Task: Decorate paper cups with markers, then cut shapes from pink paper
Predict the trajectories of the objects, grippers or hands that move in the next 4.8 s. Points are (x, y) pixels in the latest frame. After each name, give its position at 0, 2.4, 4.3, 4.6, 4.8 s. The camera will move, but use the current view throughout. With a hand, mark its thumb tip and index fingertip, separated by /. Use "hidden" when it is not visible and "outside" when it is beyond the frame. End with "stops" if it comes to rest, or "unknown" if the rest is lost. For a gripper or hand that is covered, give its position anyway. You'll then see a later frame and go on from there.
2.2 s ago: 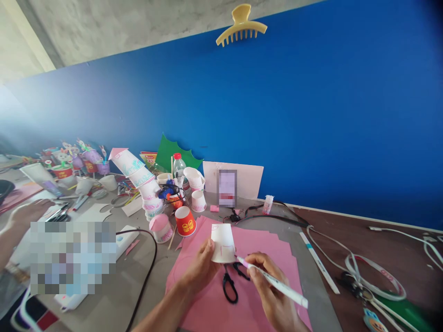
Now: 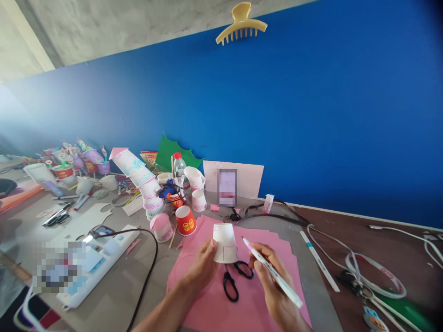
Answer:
white marker with pink tip: (272, 272) (277, 237) hidden (304, 251) (289, 248)
white marker with teal tip: (321, 263) (321, 263) hidden hidden (240, 260)
white marker cap: (305, 237) (305, 237) hidden (283, 240) (278, 237)
right hand: (258, 258)/(251, 249) (271, 239)/(270, 221) unknown

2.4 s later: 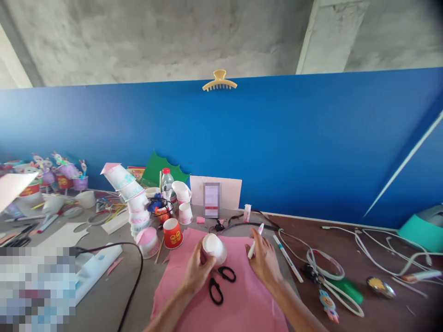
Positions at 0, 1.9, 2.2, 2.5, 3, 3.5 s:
white marker with pink tip: (255, 242) hidden (273, 246) (263, 248) (269, 244) (255, 249)
white marker with teal tip: (289, 259) hidden hidden (225, 263) stops
white marker cap: (276, 240) hidden (257, 238) (254, 238) (244, 241) (244, 241)

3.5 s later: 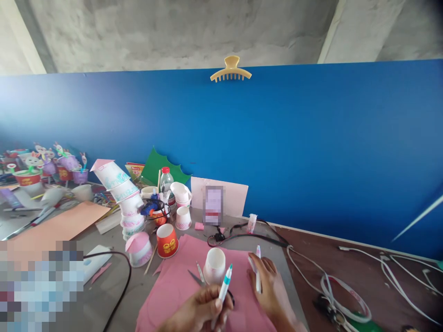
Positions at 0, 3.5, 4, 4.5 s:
white marker with pink tip: (258, 269) hidden (243, 293) (253, 278)
white marker with teal tip: (224, 290) (214, 297) (224, 291) (240, 298)
white marker cap: (251, 263) hidden (238, 258) (247, 264)
left hand: (223, 301)/(229, 306) (217, 305)/(226, 277) (229, 312)/(240, 305) outside/(245, 316)

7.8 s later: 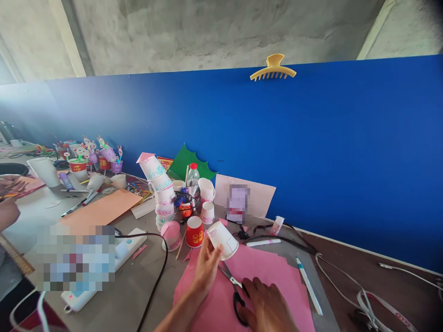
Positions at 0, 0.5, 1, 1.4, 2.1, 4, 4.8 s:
white paper cup: (222, 241) (219, 238) (227, 245) (245, 268) (236, 255) hidden (236, 252)
white marker with teal tip: (309, 287) (309, 287) (309, 287) (309, 287) (309, 287) (270, 296) (271, 296)
black-handled scissors: (236, 288) (242, 287) (249, 293) stops
left hand: (222, 242)/(222, 231) (217, 238)/(218, 231) (224, 245)/(225, 239) (246, 279)/(240, 250) (238, 262)/(234, 243) unknown
right hand: (247, 302)/(241, 289) (253, 297)/(244, 283) (259, 286)/(251, 281) (262, 281)/(255, 279) (260, 280)/(255, 282) (260, 284)/(251, 273) (258, 277)/(251, 274)

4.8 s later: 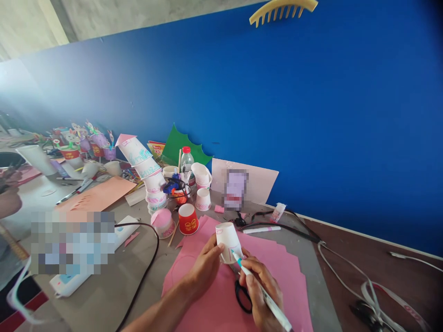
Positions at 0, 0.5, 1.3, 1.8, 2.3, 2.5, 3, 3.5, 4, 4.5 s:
left hand: (225, 244)/(235, 237) (225, 244)/(234, 235) (224, 243)/(231, 236) (223, 242)/(231, 233) (221, 240)/(229, 229) (223, 240)/(230, 231) (221, 238)/(227, 226) stops

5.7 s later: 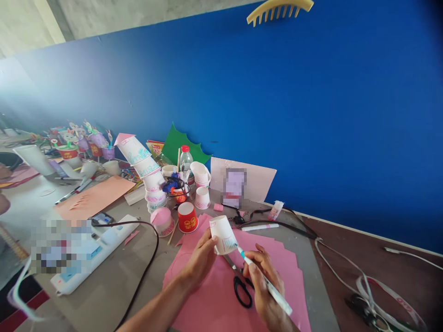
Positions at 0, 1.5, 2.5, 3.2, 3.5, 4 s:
left hand: (218, 235)/(224, 221) (221, 236)/(228, 225) (221, 237)/(231, 228) (223, 239)/(231, 230) stops

